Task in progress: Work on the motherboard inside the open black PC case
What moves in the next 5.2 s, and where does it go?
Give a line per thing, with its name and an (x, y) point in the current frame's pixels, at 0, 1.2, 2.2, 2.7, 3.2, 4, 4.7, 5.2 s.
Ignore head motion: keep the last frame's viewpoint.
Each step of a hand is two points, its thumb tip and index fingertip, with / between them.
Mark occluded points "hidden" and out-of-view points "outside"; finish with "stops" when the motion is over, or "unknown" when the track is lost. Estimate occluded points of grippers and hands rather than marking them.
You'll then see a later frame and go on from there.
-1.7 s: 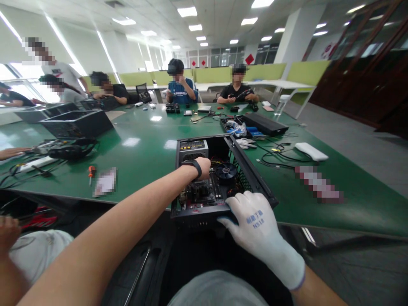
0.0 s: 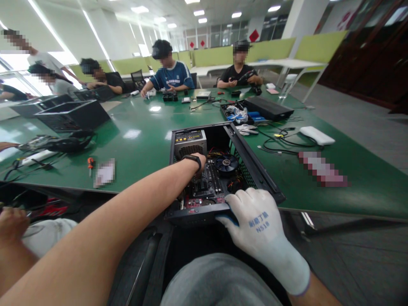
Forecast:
open black PC case: (217, 173) (217, 174) (217, 172) (207, 136) (202, 119) (213, 162) (216, 171) (216, 171)
right hand: (221, 215)/(229, 206) (220, 216)/(229, 207) (221, 213)/(230, 205) (209, 148)/(217, 142) (205, 129)/(208, 122) (218, 192)/(225, 185) (222, 212)/(229, 202) (222, 212)/(229, 203)

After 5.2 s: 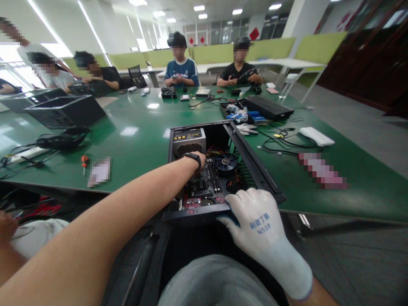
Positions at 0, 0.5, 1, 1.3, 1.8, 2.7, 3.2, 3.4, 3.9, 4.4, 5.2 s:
open black PC case: (216, 172) (216, 172) (216, 172) (216, 172) (216, 172) (211, 158) (202, 118) (201, 116) (205, 128) (214, 164) (216, 173)
left hand: (209, 179)/(203, 168) (211, 179)/(205, 167) (211, 179)/(206, 167) (206, 182)/(204, 171) (207, 176)/(205, 166) (210, 127)/(205, 140) (193, 134)/(187, 146) (193, 138)/(186, 149) (188, 131)/(188, 131) (206, 162)/(205, 155) (193, 177)/(197, 170)
right hand: (222, 215)/(229, 205) (221, 214)/(229, 206) (222, 215)/(229, 206) (222, 214)/(230, 206) (222, 214)/(229, 205) (213, 180)/(226, 174) (206, 128)/(210, 121) (204, 125)/(207, 119) (202, 142)/(211, 136) (217, 199)/(225, 190) (220, 216)/(228, 206)

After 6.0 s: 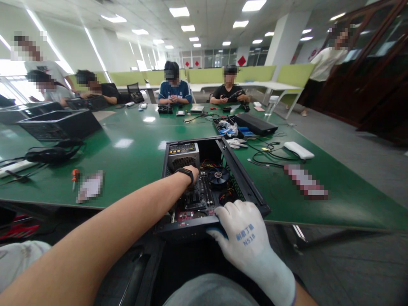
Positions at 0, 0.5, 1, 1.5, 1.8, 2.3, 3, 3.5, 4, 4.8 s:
left hand: (186, 190)/(192, 183) (188, 190)/(192, 182) (204, 186)/(196, 177) (197, 191)/(195, 180) (200, 191)/(196, 180) (191, 190)/(193, 180) (194, 192)/(194, 179) (188, 190)/(192, 181) (188, 192)/(192, 181) (194, 191)/(193, 181)

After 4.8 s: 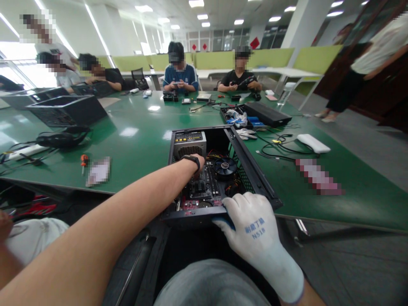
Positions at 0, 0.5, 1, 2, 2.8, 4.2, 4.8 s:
open black PC case: (215, 177) (216, 176) (216, 176) (215, 176) (210, 155) (208, 156) (215, 175)
right hand: (218, 217)/(226, 207) (218, 217)/(226, 207) (218, 218)/(226, 207) (218, 218)/(226, 208) (211, 175)/(221, 168) (211, 179)/(218, 171) (220, 215)/(225, 205)

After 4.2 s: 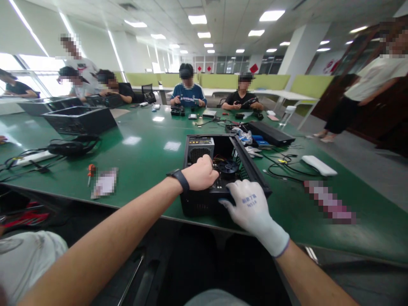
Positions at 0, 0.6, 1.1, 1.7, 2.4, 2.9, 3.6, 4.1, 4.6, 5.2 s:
open black PC case: (220, 175) (228, 196) (227, 195) (227, 194) (228, 194) (227, 194) (228, 195) (227, 195) (228, 196) (222, 173)
left hand: (214, 171)/(212, 165) (204, 195)/(207, 186) (200, 197)/(205, 185) (200, 195)/(205, 185) (204, 197)/(206, 185) (204, 197)/(206, 186) unknown
right hand: (222, 199)/(230, 191) (234, 241)/(239, 229) (234, 242)/(240, 231) (234, 240)/(239, 229) (233, 242)/(239, 229) (233, 240)/(239, 230) (233, 241)/(239, 230) (234, 242)/(240, 230) (231, 241)/(240, 229) (221, 194)/(232, 188)

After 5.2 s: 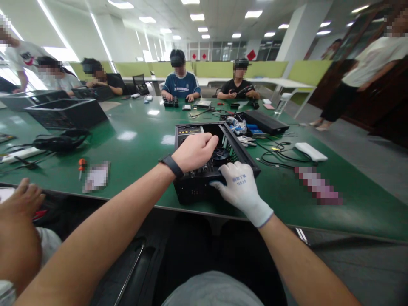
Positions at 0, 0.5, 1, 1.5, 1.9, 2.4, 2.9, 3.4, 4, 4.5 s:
open black PC case: (213, 162) (202, 131) (203, 134) (212, 164) (216, 179) stops
left hand: (219, 138)/(210, 152) (199, 159)/(191, 170) (193, 158)/(190, 163) (205, 157)/(206, 150) (201, 181)/(202, 174) (195, 187)/(198, 175) stops
right hand: (212, 181)/(223, 175) (204, 138)/(208, 131) (204, 144)/(209, 137) (213, 186)/(221, 179) (221, 222)/(227, 212) (221, 228)/(228, 218) stops

